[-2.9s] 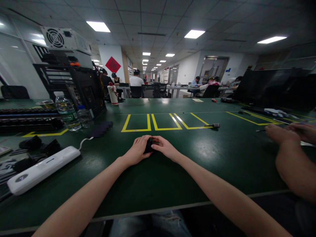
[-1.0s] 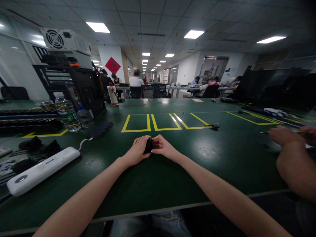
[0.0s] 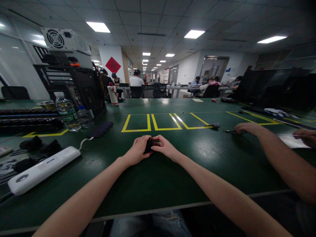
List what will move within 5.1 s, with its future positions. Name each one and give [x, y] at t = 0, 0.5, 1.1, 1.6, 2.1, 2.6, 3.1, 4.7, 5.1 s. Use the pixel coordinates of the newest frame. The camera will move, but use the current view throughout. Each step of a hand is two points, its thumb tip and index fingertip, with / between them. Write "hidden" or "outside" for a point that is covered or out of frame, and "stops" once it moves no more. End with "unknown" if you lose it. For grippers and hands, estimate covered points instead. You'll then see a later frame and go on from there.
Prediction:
black computer mouse: [149, 145] [149, 145] [149, 145] [149, 145] [149, 145] [149, 145] [148, 145] [46, 190] [135, 143]
left hand: [151, 152]/[153, 138] [151, 153]/[153, 139] [151, 152]/[153, 138] [151, 152]/[153, 138] [151, 152]/[153, 138] [151, 152]/[153, 139] [150, 150]/[150, 136] [60, 190]/[65, 174] [139, 149]/[138, 140]
right hand: [153, 149]/[153, 141] [152, 148]/[152, 140] [152, 148]/[152, 140] [153, 148]/[152, 140] [152, 147]/[152, 140] [153, 148]/[152, 140] [153, 150]/[153, 138] [153, 143]/[152, 140] [150, 142]/[149, 140]

